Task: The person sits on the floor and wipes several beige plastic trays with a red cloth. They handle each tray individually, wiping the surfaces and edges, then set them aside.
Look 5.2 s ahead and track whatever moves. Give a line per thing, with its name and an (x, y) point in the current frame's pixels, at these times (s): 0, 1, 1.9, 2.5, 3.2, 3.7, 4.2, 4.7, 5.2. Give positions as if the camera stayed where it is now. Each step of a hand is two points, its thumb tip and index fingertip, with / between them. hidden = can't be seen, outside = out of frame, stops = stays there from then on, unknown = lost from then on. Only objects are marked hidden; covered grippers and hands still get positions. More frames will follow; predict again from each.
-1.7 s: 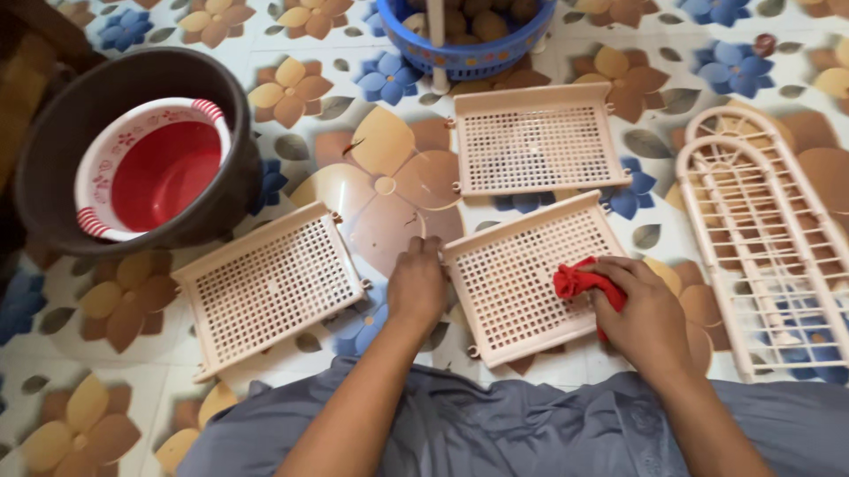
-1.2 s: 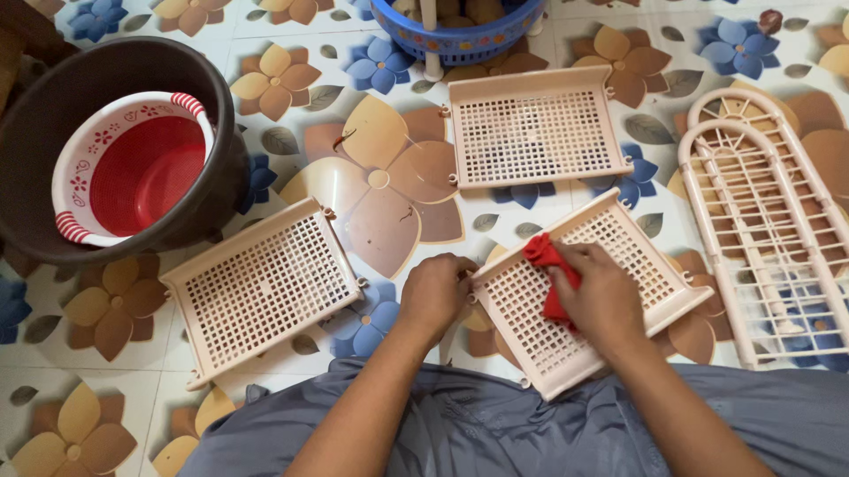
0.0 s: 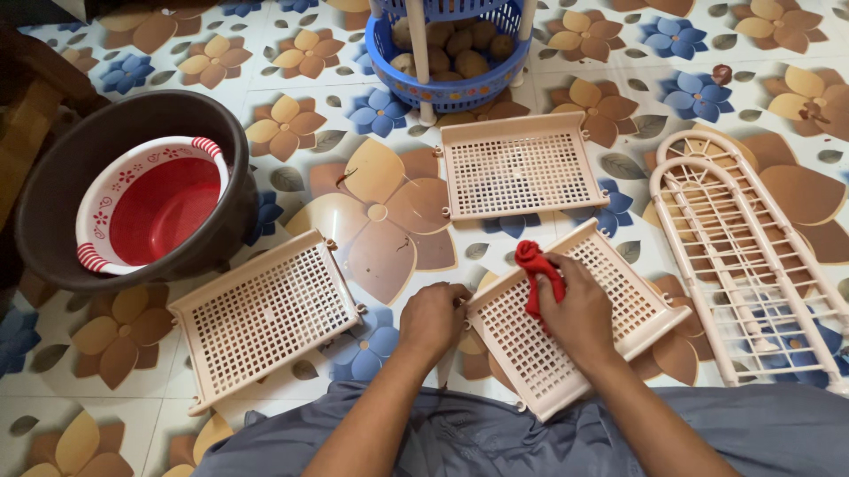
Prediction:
beige perforated plastic tray: (574, 319) (583, 333) (590, 341) (584, 343) (564, 307) (554, 266) (556, 262) (552, 264) (551, 269)
red cloth: (537, 272) (497, 299) (515, 305) (495, 315) (521, 298) (503, 261) (494, 266) (485, 270) (505, 264)
left hand: (464, 310)/(466, 298) (471, 313)/(475, 301) (470, 316)/(477, 306) (472, 313)/(473, 305) (462, 295)/(447, 291) (460, 273)/(453, 272) (456, 273)/(458, 272) (457, 272)/(455, 272) (450, 277)/(456, 275)
right hand: (541, 277)/(546, 257) (502, 312)/(490, 285) (521, 306)/(509, 285) (497, 319)/(487, 293) (519, 296)/(525, 276) (501, 258)/(504, 238) (493, 259)/(493, 234) (485, 261)/(487, 238) (506, 252)/(504, 231)

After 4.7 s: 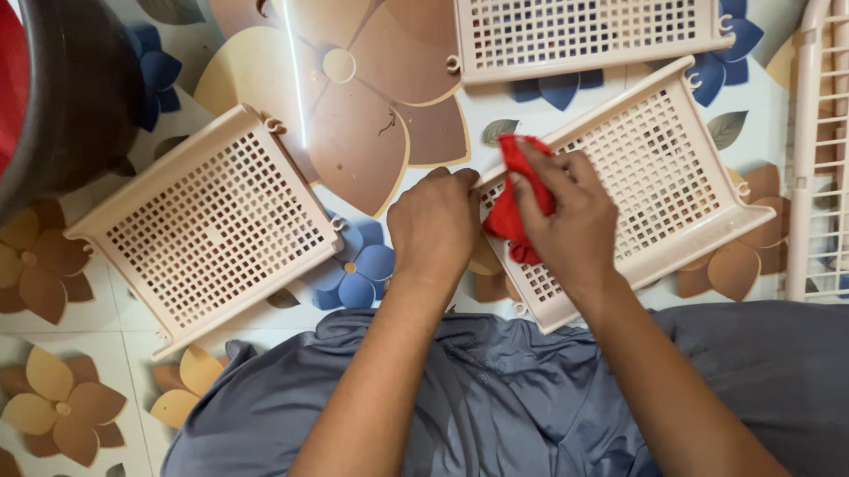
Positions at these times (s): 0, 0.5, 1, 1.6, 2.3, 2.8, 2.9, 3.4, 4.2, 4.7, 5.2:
beige perforated plastic tray: (620, 193) (616, 201) (612, 209) (603, 210) (577, 264) (574, 274) (570, 277) (572, 275) (563, 280) stops
red cloth: (517, 196) (546, 187) (493, 220) (544, 182) (512, 238) (467, 254) (462, 255) (548, 220) (607, 202) (518, 233) (458, 258)
left hand: (475, 191)/(471, 185) (464, 199)/(472, 190) (464, 193)/(471, 188) (453, 188)/(467, 166) (436, 216)/(450, 200) (441, 231)/(446, 222) (448, 231)/(446, 225) (430, 230)/(451, 206) (430, 233)/(461, 207) (438, 230)/(463, 211) (444, 241)/(459, 216)
right hand: (517, 181)/(524, 146) (550, 167)/(553, 135) (490, 207)/(489, 173) (544, 159)/(550, 126) (519, 217)/(514, 182) (480, 240)/(480, 205) (477, 244)/(476, 209) (564, 214)/(563, 175) (608, 206)/(621, 191) (515, 241)/(523, 232) (460, 290)/(452, 267)

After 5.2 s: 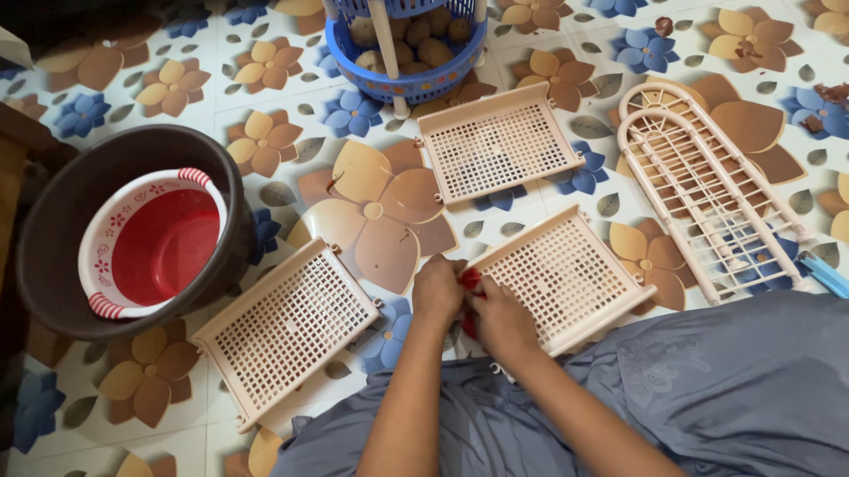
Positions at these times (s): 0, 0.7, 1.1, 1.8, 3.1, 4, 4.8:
red cloth: (470, 289) (557, 250) (573, 244) (477, 289) (473, 297) (580, 256) (555, 267)
right hand: (476, 312)/(467, 299) (565, 257)/(554, 245) (571, 249)/(571, 242) (488, 308)/(474, 293) (488, 313)/(469, 301) (592, 259)/(578, 244) (563, 279)/(557, 257)

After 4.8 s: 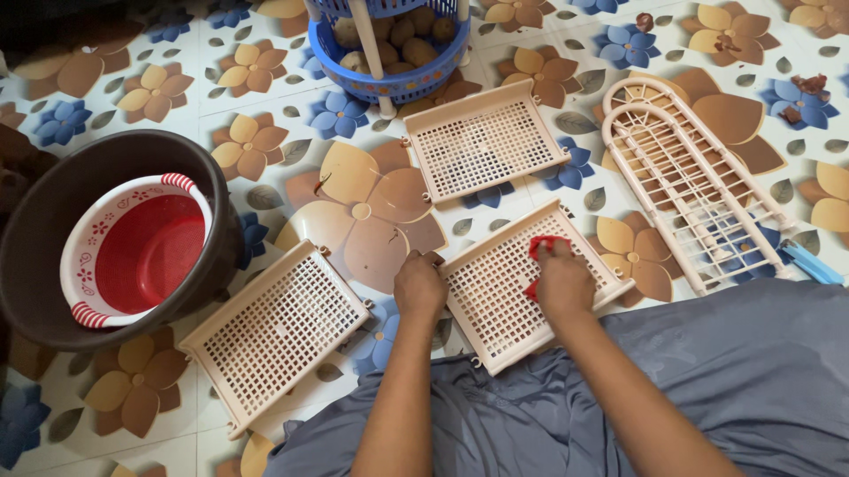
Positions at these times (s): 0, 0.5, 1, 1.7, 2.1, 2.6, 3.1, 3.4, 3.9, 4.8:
red cloth: (540, 260) (458, 284) (495, 298) (567, 268) (520, 293) (466, 324) (551, 301) (573, 284) (499, 324) (564, 277)
right hand: (548, 271)/(542, 249) (460, 304)/(457, 298) (498, 302)/(489, 292) (579, 271)/(571, 258) (522, 295)/(517, 282) (477, 332)/(468, 324) (564, 297)/(555, 294) (589, 283)/(580, 275) (506, 331)/(506, 311) (572, 295)/(572, 279)

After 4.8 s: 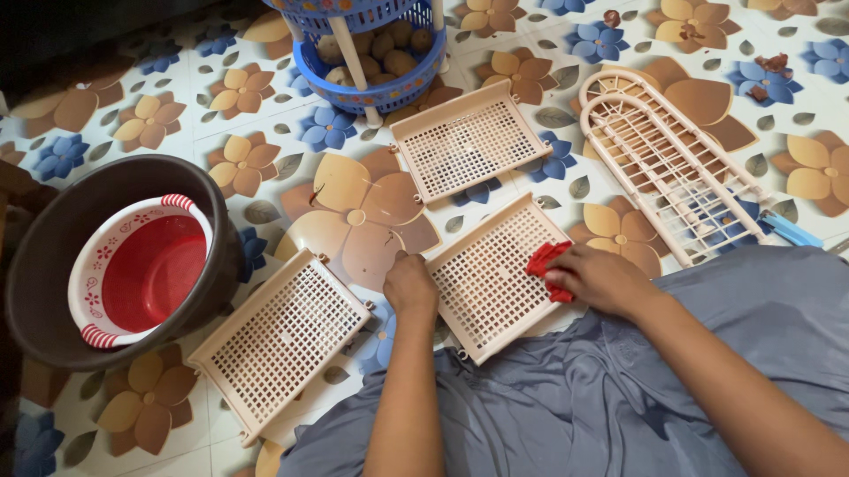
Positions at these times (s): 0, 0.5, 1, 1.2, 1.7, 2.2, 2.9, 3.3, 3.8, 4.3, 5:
beige perforated plastic tray: (507, 277) (510, 262) (536, 239) (529, 253) (535, 248) (516, 254) (517, 253) (513, 254) (520, 245) (520, 266) (524, 270)
red cloth: (548, 266) (570, 251) (573, 162) (568, 169) (470, 186) (568, 203) (584, 205) (533, 200) (445, 212) (516, 220) (552, 218)
left hand: (419, 269)/(423, 266) (427, 236)/(428, 243) (477, 232)/(473, 226) (475, 229)/(470, 207) (464, 225)/(461, 209) (458, 220)/(452, 202) (454, 219)/(451, 204) (454, 214)/(454, 201) (420, 209)/(447, 208) (425, 223)/(446, 225) (435, 225)/(437, 251)
right hand: (556, 283)/(555, 268) (589, 267)/(569, 241) (579, 182)/(584, 168) (562, 183)/(577, 157) (474, 223)/(469, 188) (579, 221)/(570, 191) (591, 227)/(589, 193) (529, 224)/(535, 192) (444, 250)/(442, 217) (522, 231)/(522, 205) (557, 234)/(556, 205)

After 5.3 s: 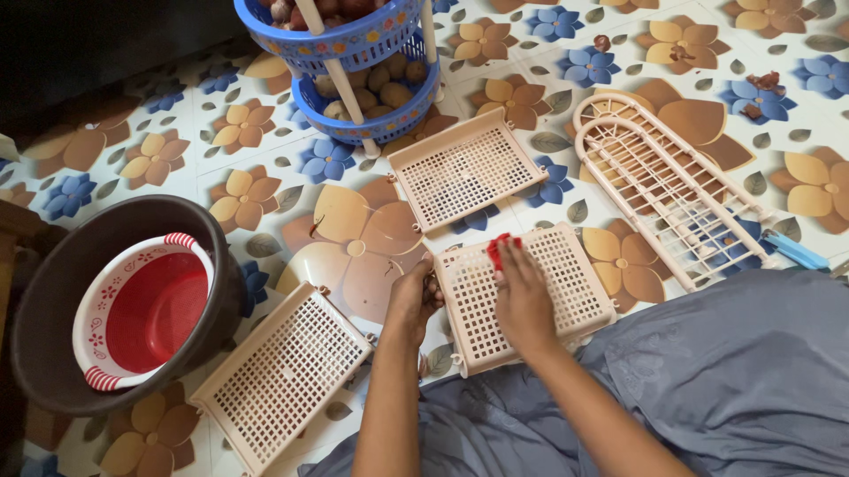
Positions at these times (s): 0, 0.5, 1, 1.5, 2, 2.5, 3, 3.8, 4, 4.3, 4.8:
beige perforated plastic tray: (523, 298) (518, 298) (514, 293) (521, 290) (519, 283) (505, 286) (511, 285) (499, 275) (504, 271) (525, 263) (525, 230)
red cloth: (501, 252) (446, 273) (555, 246) (517, 270) (454, 293) (568, 262) (487, 272) (566, 233) (579, 220) (617, 248) (588, 229)
left hand: (428, 257)/(433, 278) (421, 258)/(433, 274) (442, 272)/(435, 266) (440, 268)/(439, 268) (427, 271)/(437, 276) (417, 266)/(429, 271) (406, 270)/(419, 275) (407, 275)/(423, 279) (409, 277)/(423, 281) (419, 277)/(432, 281) (429, 271)/(438, 284)
right hand: (499, 273)/(502, 241) (460, 306)/(445, 271) (560, 270)/(555, 239) (515, 289)/(516, 264) (460, 325)/(449, 296) (570, 270)/(565, 249) (502, 296)/(489, 258) (569, 252)/(565, 224) (590, 231)/(580, 208) (617, 230)/(610, 190) (596, 212)/(596, 203)

